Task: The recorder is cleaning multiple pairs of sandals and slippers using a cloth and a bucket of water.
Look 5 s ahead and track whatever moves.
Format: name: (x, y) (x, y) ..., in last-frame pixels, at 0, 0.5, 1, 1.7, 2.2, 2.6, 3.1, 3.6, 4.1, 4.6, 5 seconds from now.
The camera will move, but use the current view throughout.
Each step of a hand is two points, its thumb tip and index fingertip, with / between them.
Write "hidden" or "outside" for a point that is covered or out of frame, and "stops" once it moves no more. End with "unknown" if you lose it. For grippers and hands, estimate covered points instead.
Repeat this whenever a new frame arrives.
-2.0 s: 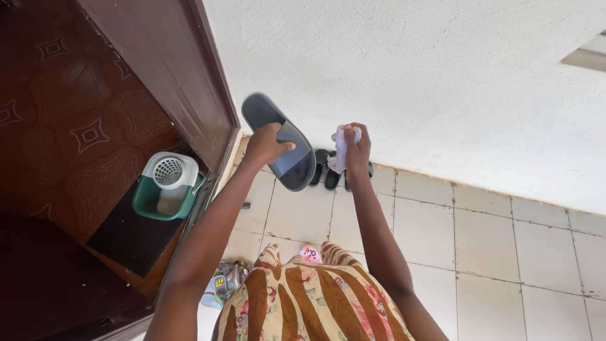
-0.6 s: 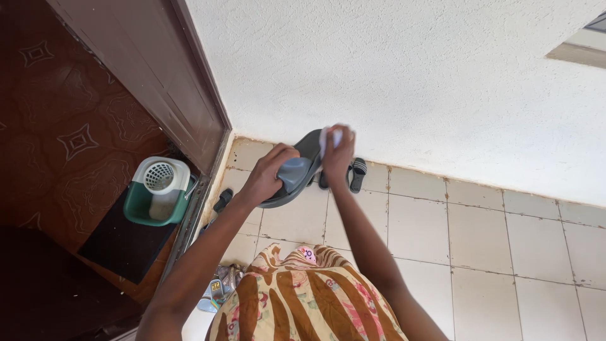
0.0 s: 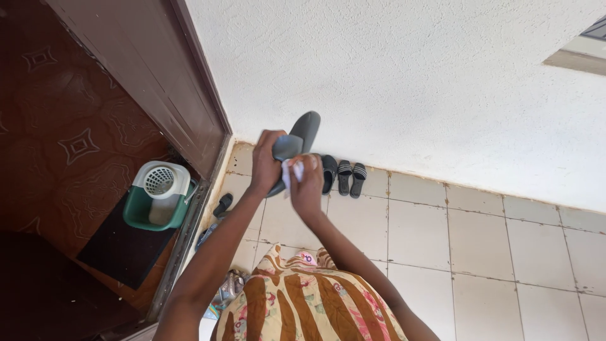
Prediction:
grey slide sandal: (292, 150) (292, 171) (267, 150) (288, 157) (293, 170) (287, 156) (299, 156) (282, 147) (266, 143) (287, 132) (293, 157)
white cleaning cloth: (292, 174) (336, 142) (312, 158) (344, 144) (345, 139) (320, 148) (348, 145) (345, 163) (330, 165) (320, 167) (334, 140)
left hand: (281, 155)/(285, 135) (277, 167)/(291, 147) (250, 144)/(269, 146) (274, 158)/(289, 163) (280, 170)/(294, 175) (282, 158)/(296, 156) (297, 160)/(307, 173) (283, 151)/(278, 143) (276, 141)/(260, 136) (245, 130)/(283, 122) (294, 151)/(314, 146)
right hand: (290, 167)/(292, 161) (329, 123)/(328, 124) (310, 149)/(314, 142) (362, 129)/(343, 127) (344, 121)/(339, 125) (321, 137)/(335, 123) (355, 130)/(353, 129) (353, 144)/(352, 143) (325, 150)/(327, 146) (314, 155)/(319, 153) (343, 115)/(345, 114)

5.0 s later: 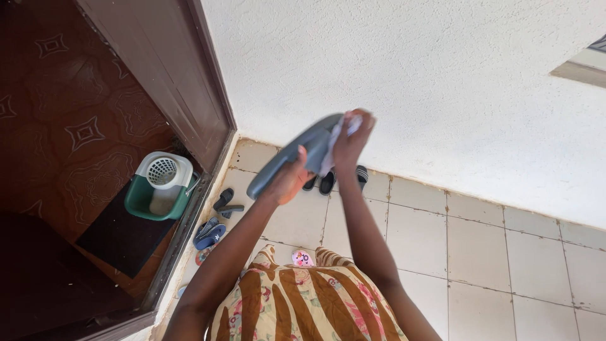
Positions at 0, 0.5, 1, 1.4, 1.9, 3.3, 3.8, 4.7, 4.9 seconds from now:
grey slide sandal: (298, 154) (285, 161) (295, 145) (316, 157) (289, 162) (272, 132) (295, 152) (309, 169) (300, 165)
white cleaning cloth: (339, 140) (316, 147) (335, 152) (344, 158) (335, 152) (294, 159) (301, 166) (331, 118) (323, 142)
left hand: (299, 149)/(319, 145) (307, 189)/(309, 186) (292, 161)/(294, 157) (280, 153)/(282, 153) (268, 157)/(297, 160) (263, 139)/(275, 137) (292, 164)/(294, 156) (305, 195)/(315, 174) (301, 180)/(303, 165)
right hand: (349, 115)/(351, 115) (317, 130)/(323, 124) (331, 134)/(337, 121) (331, 134)/(336, 134) (346, 121)/(340, 123) (299, 177)/(294, 153) (299, 152)/(294, 150) (338, 126)/(330, 110) (330, 147)/(313, 136)

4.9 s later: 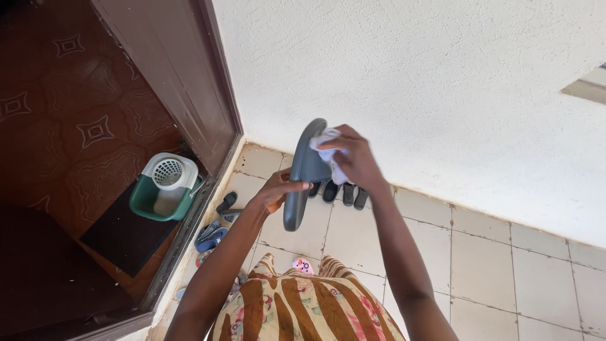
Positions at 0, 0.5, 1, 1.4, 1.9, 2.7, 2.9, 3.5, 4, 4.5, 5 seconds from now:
grey slide sandal: (305, 172) (303, 148) (306, 152) (316, 185) (307, 167) (309, 158) (310, 151) (289, 147) (311, 171) (289, 175) (293, 175)
white cleaning cloth: (329, 152) (290, 181) (337, 158) (334, 132) (324, 172) (328, 168) (327, 159) (324, 164) (368, 112) (315, 164) (347, 151)
left hand: (305, 188)/(308, 173) (285, 153)/(299, 159) (307, 170)/(305, 152) (320, 203)/(323, 185) (302, 175)/(311, 170) (294, 170)/(280, 165) (299, 169)/(304, 165) (258, 143)/(283, 129) (291, 159)/(309, 141) (297, 167)/(314, 164) (317, 183)/(316, 171)
right hand: (336, 157)/(320, 145) (297, 188)/(301, 174) (342, 169)/(342, 145) (343, 126)/(345, 116) (322, 172)/(336, 155) (326, 166)/(333, 150) (325, 165)/(339, 143) (322, 169)/(336, 148) (364, 119)/(382, 103) (316, 162)/(321, 145) (360, 139)/(354, 134)

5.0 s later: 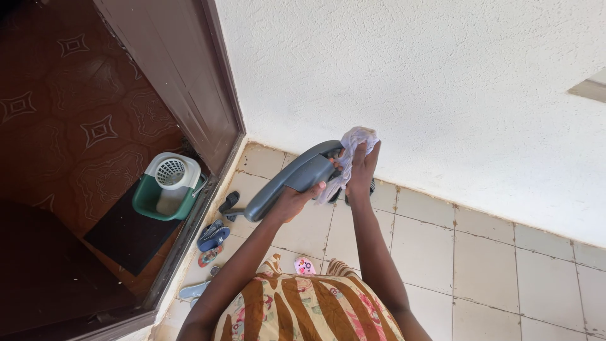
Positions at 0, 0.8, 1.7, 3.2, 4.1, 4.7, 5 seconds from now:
grey slide sandal: (296, 177) (312, 180) (291, 169) (293, 171) (284, 130) (297, 134) (262, 151)
white cleaning cloth: (350, 154) (361, 147) (337, 153) (339, 141) (321, 189) (301, 211) (336, 195)
left hand: (321, 186)/(319, 173) (326, 187)/(332, 170) (309, 168)/(308, 160) (297, 154)/(319, 138) (250, 119)/(259, 96) (283, 125)/(278, 97) (279, 139)/(266, 138)
right hand: (364, 142)/(358, 137) (362, 145)/(358, 143) (335, 160)/(339, 142) (345, 144)/(355, 114) (336, 173)/(330, 167) (307, 185)/(294, 184) (355, 177)/(337, 172)

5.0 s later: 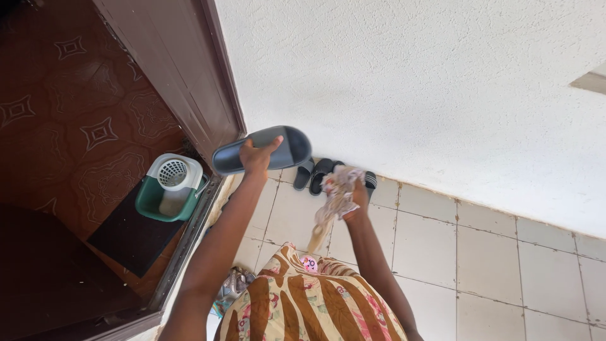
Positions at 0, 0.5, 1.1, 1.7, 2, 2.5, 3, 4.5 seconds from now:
grey slide sandal: (264, 151) (289, 170) (303, 173) (312, 179) (312, 172) (318, 175) (308, 183) (273, 166)
white cleaning cloth: (339, 192) (324, 178) (328, 179) (336, 162) (374, 161) (345, 156) (362, 160) (303, 226)
left hand: (282, 138)/(268, 137) (282, 201)/(292, 174) (272, 183)/(294, 156) (281, 183)/(298, 163) (270, 171)/(284, 148) (275, 178)/(297, 153) (281, 180)/(286, 164) (261, 166)/(274, 189)
right hand: (358, 174)/(340, 170) (323, 174)/(320, 166) (332, 171)/(335, 165) (343, 166)/(344, 154) (379, 160)/(381, 152) (348, 159)/(357, 145) (367, 138)/(361, 129) (288, 210)/(304, 199)

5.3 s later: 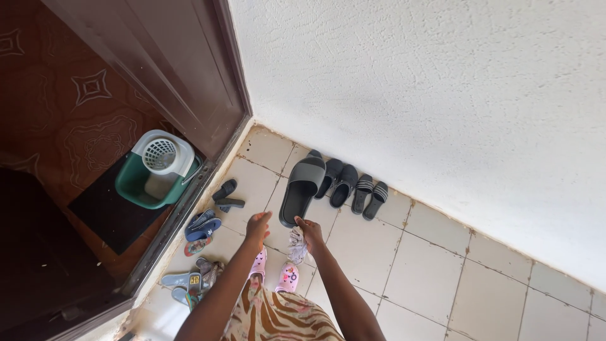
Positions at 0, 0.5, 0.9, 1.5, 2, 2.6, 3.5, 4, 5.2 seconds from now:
grey slide sandal: (302, 189) (289, 182) (286, 178) (295, 165) stops
white cleaning cloth: (297, 245) (288, 224) (284, 212) (290, 203) (285, 202) (228, 225) (90, 188) (43, 129) outside
left hand: (271, 212)/(269, 213) (275, 205)/(271, 203) (280, 204)/(277, 202) (282, 197)/(279, 195) (279, 213)/(274, 209) (223, 223)/(223, 222) (30, 190)/(49, 188) outside/(20, 121) outside
right hand: (296, 216)/(296, 224) (285, 203)/(285, 208) (284, 195)/(285, 202) (295, 188)/(294, 191) (292, 191)/(290, 190) (234, 227)/(227, 209) (130, 173)/(126, 168) (62, 141)/(65, 125) outside/(7, 70)

